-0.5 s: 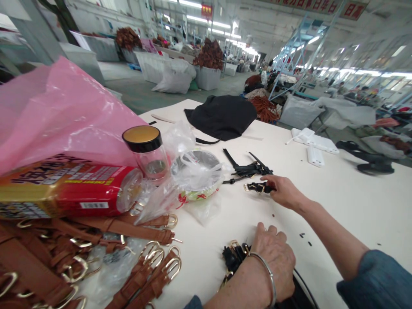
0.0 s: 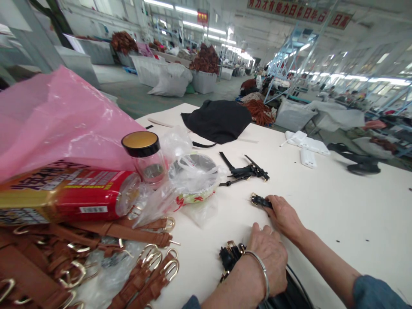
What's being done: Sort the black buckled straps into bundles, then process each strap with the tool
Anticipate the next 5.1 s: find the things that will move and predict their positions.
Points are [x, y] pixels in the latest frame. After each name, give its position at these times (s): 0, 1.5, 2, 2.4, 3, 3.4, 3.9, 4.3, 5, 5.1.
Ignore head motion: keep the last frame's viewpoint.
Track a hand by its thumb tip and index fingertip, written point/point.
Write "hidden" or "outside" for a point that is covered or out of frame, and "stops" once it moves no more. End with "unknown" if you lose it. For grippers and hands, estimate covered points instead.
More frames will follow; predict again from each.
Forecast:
small bunch of black buckled straps: [248, 171] [248, 170] [270, 191] [280, 190] [262, 181] [241, 188] [242, 191] [250, 183] [244, 178] [247, 178]
right hand: [267, 207]/[266, 205] [258, 177]/[257, 162] [263, 187]/[262, 186] [270, 179]/[269, 181] [259, 180]/[261, 179] [235, 192]/[233, 180] [241, 191]/[238, 186] [248, 189]/[249, 189] [237, 171]/[240, 171] [244, 168]/[244, 171]

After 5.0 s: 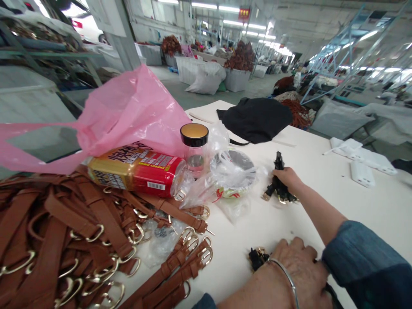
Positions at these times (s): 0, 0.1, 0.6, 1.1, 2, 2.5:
small bunch of black buckled straps: [279, 182] [284, 182] [283, 200] [280, 204] [273, 194] [266, 188]
right hand: [271, 172]/[274, 174] [280, 171]/[280, 174] [287, 189]/[286, 192] [310, 212]/[318, 185] [290, 207]/[279, 199] [274, 192]/[272, 187]

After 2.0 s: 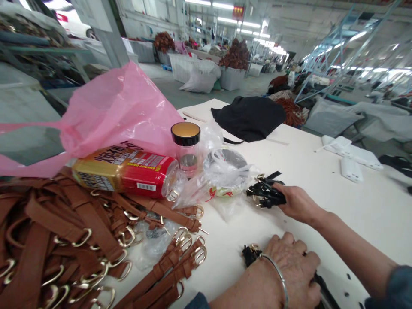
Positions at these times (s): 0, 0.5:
small bunch of black buckled straps: [267, 192] [260, 186]
right hand: [284, 204]/[272, 197] [268, 190]/[266, 185]

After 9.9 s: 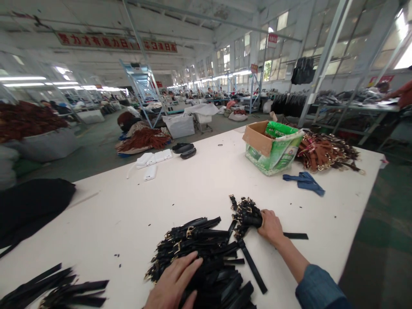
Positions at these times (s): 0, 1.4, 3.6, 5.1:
thick bundle of black buckled straps: [247, 216] [272, 208] [114, 222] [77, 242]
few black buckled straps: [251, 262] [247, 222] outside outside
left hand: [190, 290]/[202, 264] [248, 227]/[247, 224] outside outside
right hand: [263, 227]/[259, 218] [271, 217]/[271, 218] [134, 230]/[144, 225] unknown

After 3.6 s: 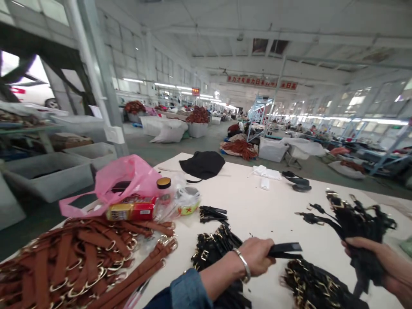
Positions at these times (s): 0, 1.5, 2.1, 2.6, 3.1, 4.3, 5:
small bunch of black buckled straps: [212, 214] [212, 214] [226, 211] [236, 215] [234, 214] [229, 210] [233, 213]
thick bundle of black buckled straps: [357, 230] [251, 205] stops
few black buckled straps: [278, 251] [195, 216] stops
left hand: [275, 264]/[274, 257] [200, 212]/[201, 213] stops

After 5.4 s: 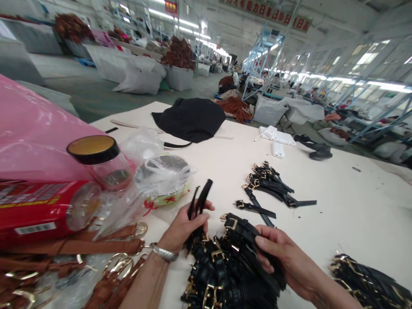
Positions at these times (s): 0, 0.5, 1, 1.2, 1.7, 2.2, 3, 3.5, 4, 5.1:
small bunch of black buckled straps: [248, 236] [241, 244] [239, 248] [241, 248] [245, 260] hidden hidden hidden hidden hidden
few black buckled straps: [198, 213] [210, 219] [208, 218] [209, 218] [220, 227] [222, 225] [226, 221] [278, 253] hidden hidden
single black buckled strap: [303, 203] [303, 203] [303, 203] [303, 203] [303, 203] [303, 203] [303, 203] [303, 203] [298, 200] [264, 196]
left hand: [208, 216]/[210, 205] [215, 237]/[217, 232] [212, 244]/[212, 237] [213, 243]/[214, 236] [215, 252]/[216, 247] unknown
right hand: [254, 236]/[254, 244] [238, 233]/[235, 240] [265, 286]/[254, 251] [260, 295]/[253, 263] [256, 294]/[247, 262] [260, 291]/[247, 264] [265, 246]/[249, 229] [276, 278]/[256, 245] [298, 201]/[298, 197] [268, 204]/[266, 208]

